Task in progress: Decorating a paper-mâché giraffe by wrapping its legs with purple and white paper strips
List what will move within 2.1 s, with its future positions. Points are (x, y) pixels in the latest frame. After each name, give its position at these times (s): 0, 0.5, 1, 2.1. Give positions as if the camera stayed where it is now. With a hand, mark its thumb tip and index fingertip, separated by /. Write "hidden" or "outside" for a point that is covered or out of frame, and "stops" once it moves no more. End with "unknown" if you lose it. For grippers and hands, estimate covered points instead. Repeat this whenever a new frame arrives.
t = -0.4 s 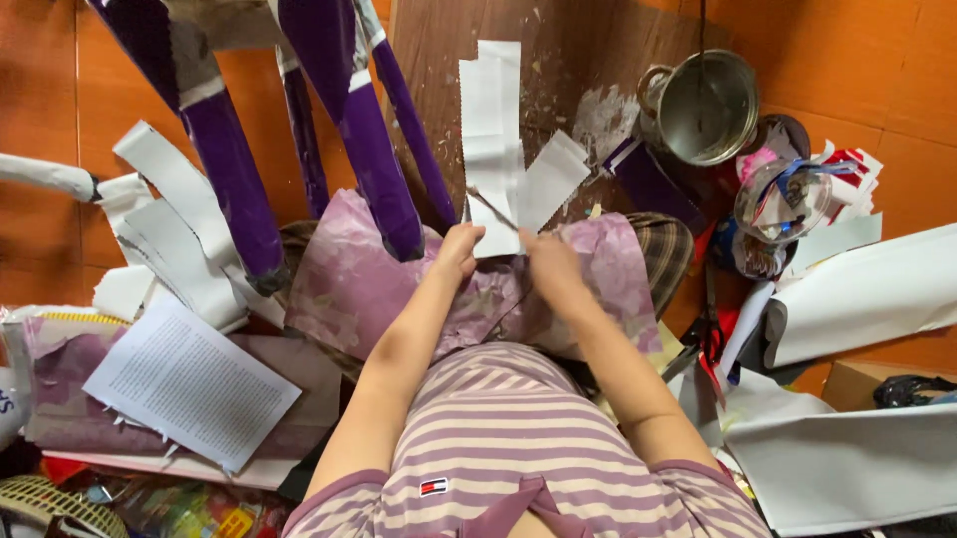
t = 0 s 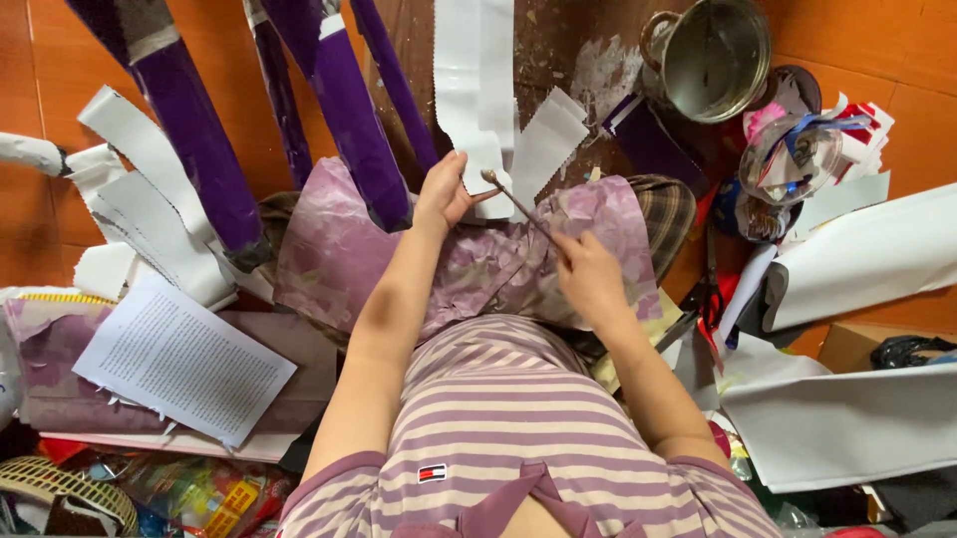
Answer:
white paper strip: (470, 102) (467, 111) (478, 161) (495, 104)
thin wooden glue stick: (520, 208) (550, 181) (479, 95) hidden
left hand: (463, 154)/(471, 148) (460, 178)/(465, 170) (472, 222)/(478, 219) (479, 125)/(472, 111)
right hand: (557, 253)/(549, 238) (579, 238)/(564, 204) (512, 141)/(497, 115) (513, 143)/(516, 129)

